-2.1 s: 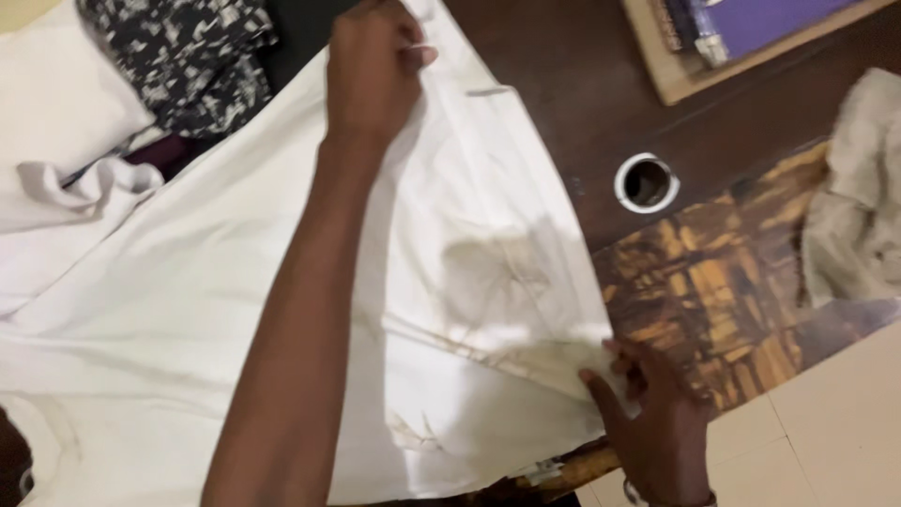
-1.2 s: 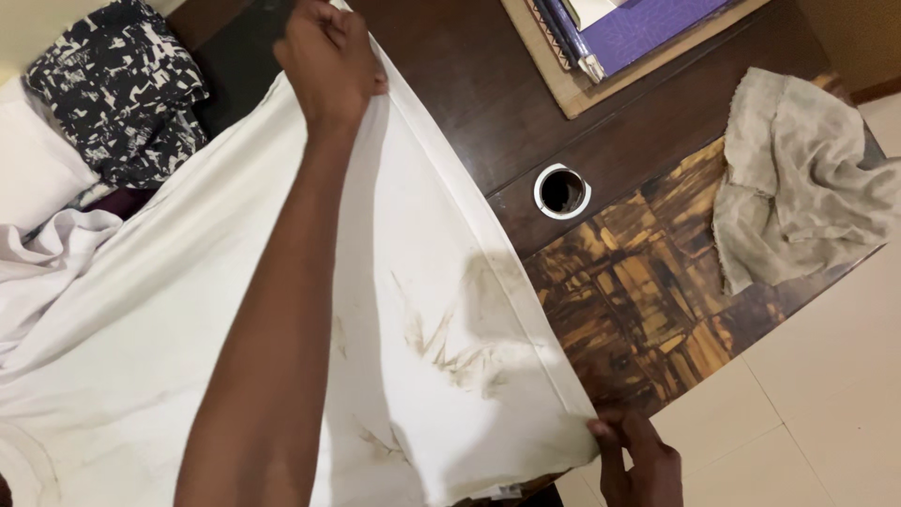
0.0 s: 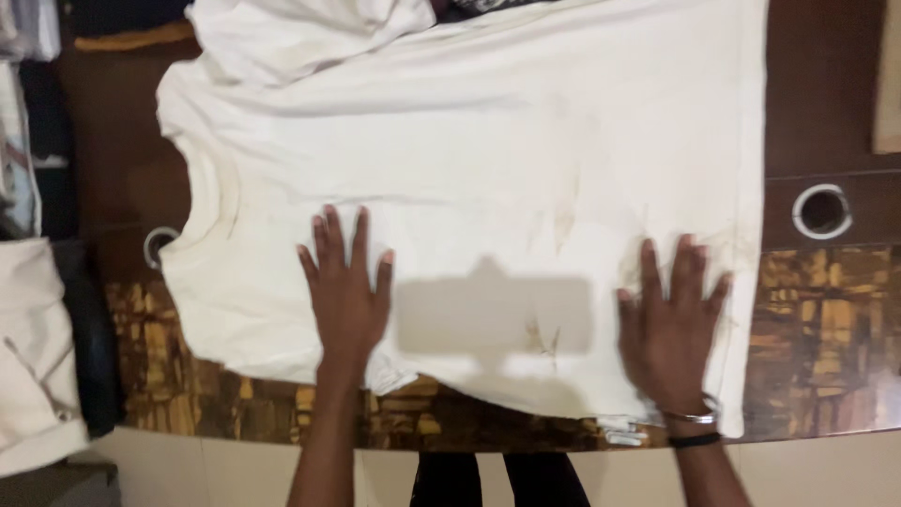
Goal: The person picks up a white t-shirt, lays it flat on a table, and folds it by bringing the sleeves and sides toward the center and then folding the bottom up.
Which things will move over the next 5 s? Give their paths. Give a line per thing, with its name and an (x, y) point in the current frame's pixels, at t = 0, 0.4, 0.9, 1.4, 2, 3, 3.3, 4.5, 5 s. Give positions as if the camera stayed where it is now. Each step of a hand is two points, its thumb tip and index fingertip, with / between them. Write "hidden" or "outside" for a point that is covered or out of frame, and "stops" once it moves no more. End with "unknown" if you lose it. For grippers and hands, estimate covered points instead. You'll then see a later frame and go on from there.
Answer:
white stained t-shirt: (472, 204) (459, 217) (457, 219) (482, 224) (496, 214) (488, 196) stops
left hand: (389, 252)/(360, 210) (255, 375)/(247, 375) (269, 376)/(217, 354) (301, 423)/(305, 374) (317, 450)/(320, 419) (335, 332)/(315, 292) (336, 164)/(317, 116) (291, 66)/(253, 32) (278, 49)/(238, 30)
right hand: (621, 291)/(651, 242) (500, 353)/(504, 347) (389, 387)/(404, 380) (410, 455)/(404, 423) (390, 458)/(393, 403) (610, 285)/(638, 253) (637, 139)/(663, 82) unknown

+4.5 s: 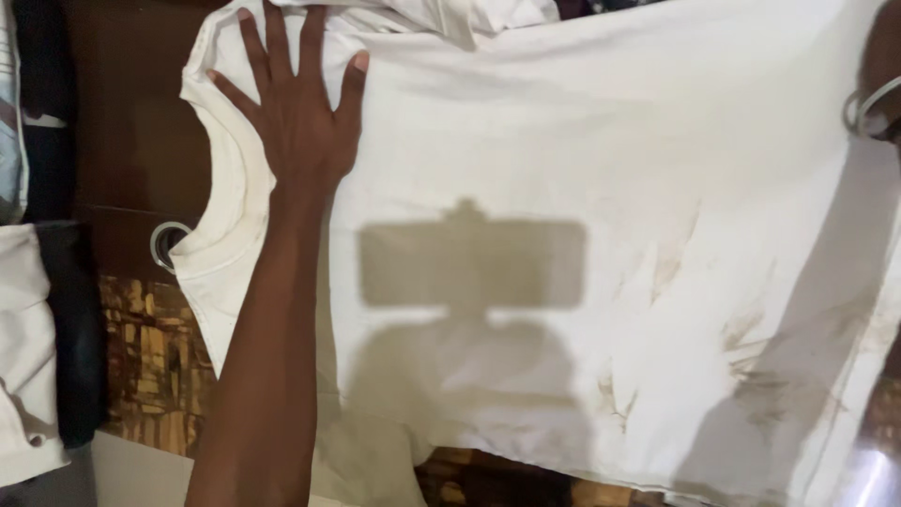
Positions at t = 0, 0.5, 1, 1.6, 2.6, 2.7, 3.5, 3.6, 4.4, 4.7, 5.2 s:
white stained t-shirt: (542, 239) (542, 239) (542, 239) (539, 200) outside outside (547, 246) (558, 238) (527, 212) (527, 212) (515, 212)
left hand: (364, 59)/(320, 6) (348, 34)/outside (369, 150)/(335, 95) outside/(402, 459) unknown

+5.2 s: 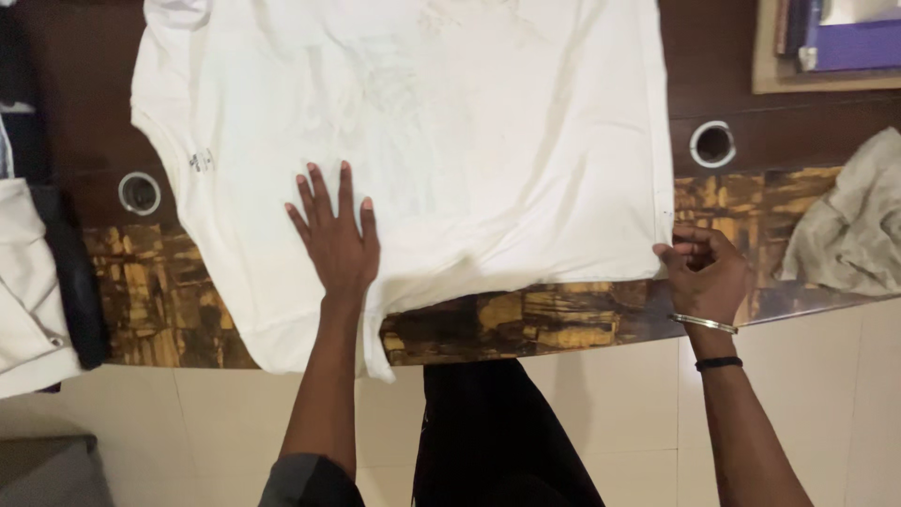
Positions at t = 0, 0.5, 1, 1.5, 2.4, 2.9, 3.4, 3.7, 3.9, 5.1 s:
white stained t-shirt: (408, 134) (412, 132) (428, 134) stops
left hand: (368, 202)/(344, 165) (342, 228)/(315, 194) (400, 234)/(380, 192) (306, 227)/(269, 195) (378, 146)/(337, 99) (350, 108)/(319, 62) (413, 49)/outside (377, 38)/outside (424, 82)/(428, 24) (321, 39)/outside
right hand: (661, 249)/(680, 234) (642, 277)/(684, 235) (559, 253)/(578, 209) (545, 220)/(569, 165) (481, 139)/(488, 82) (514, 86)/(532, 32) (485, 36)/outside (539, 16)/outside (495, 43)/outside outside

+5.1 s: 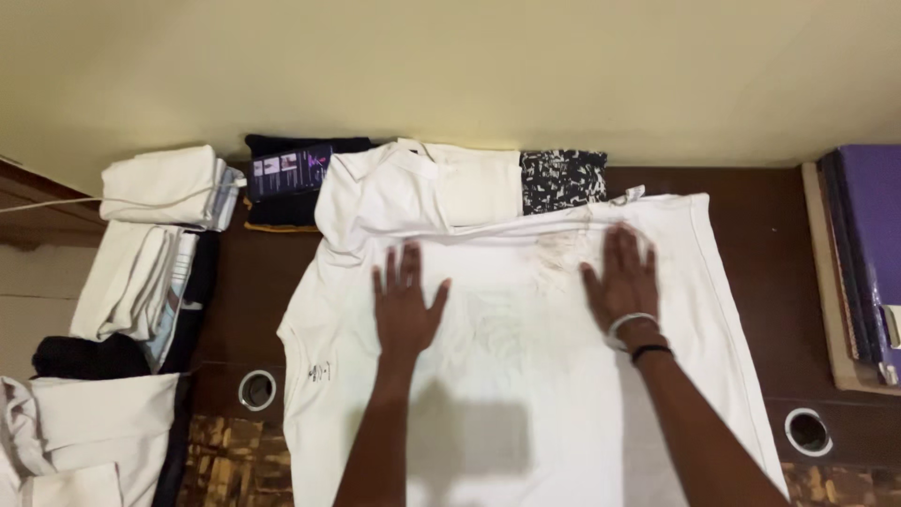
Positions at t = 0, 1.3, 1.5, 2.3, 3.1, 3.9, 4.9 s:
white stained t-shirt: (514, 359) (514, 359) (514, 359) (514, 359) (521, 361) (510, 375) (501, 332)
left hand: (447, 279)/(413, 241) (462, 363)/(436, 324) (529, 432)/(519, 388) outside/(530, 477) outside/(358, 506) outside (518, 411)/(520, 400)
right hand: (582, 263)/(610, 224) (581, 378)/(595, 334) (556, 427)/(565, 378) outside/(562, 477) outside outside (738, 377)/(731, 366)

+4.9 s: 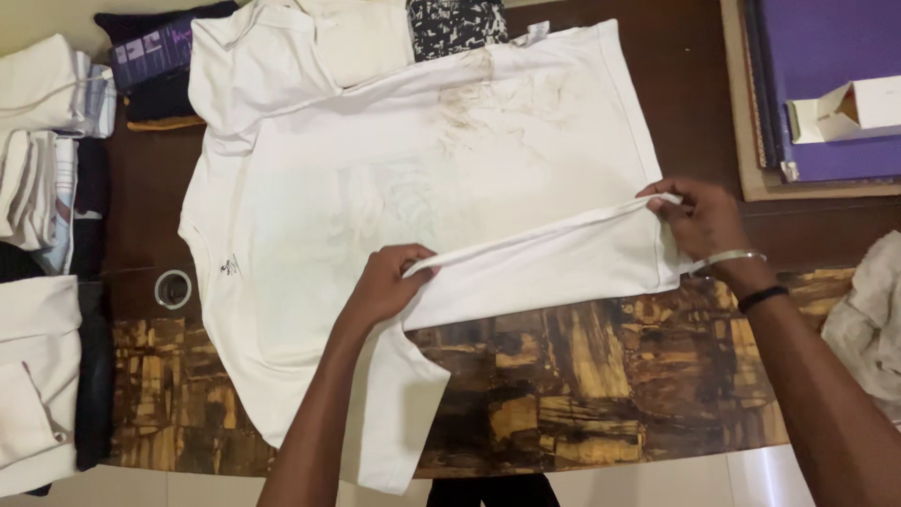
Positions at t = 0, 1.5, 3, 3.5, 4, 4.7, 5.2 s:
left hand: (435, 270)/(439, 261) (306, 456)/(326, 427) (237, 341)/(230, 350) (246, 348)/(231, 346) (212, 358)/(216, 360) (362, 311)/(359, 276) (303, 311)/(286, 273)
right hand: (649, 203)/(644, 195) (459, 359)/(431, 352) (375, 240)/(382, 235) (395, 328)/(399, 310) (417, 318)/(411, 313) (367, 320)/(361, 274) (517, 273)/(523, 228)

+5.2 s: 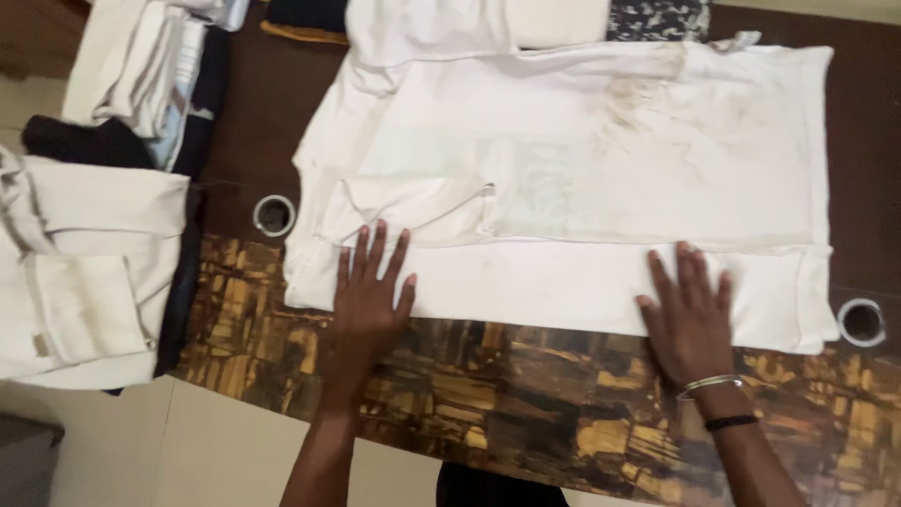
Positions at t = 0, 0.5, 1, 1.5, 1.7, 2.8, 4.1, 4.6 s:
left hand: (413, 277)/(407, 234) (545, 318)/(554, 279) (422, 279)/(403, 235) (421, 279)/(403, 235) (412, 284)/(405, 262) (368, 269)/(369, 256) (345, 261)/(329, 235) (365, 272)/(368, 244)
right hand: (641, 295)/(656, 249) (651, 304)/(664, 260) (796, 357)/(811, 356) (807, 353)/(823, 361) (728, 332)/(753, 307) (462, 173)/(454, 162) (457, 294)/(475, 262) (465, 299)/(474, 290)

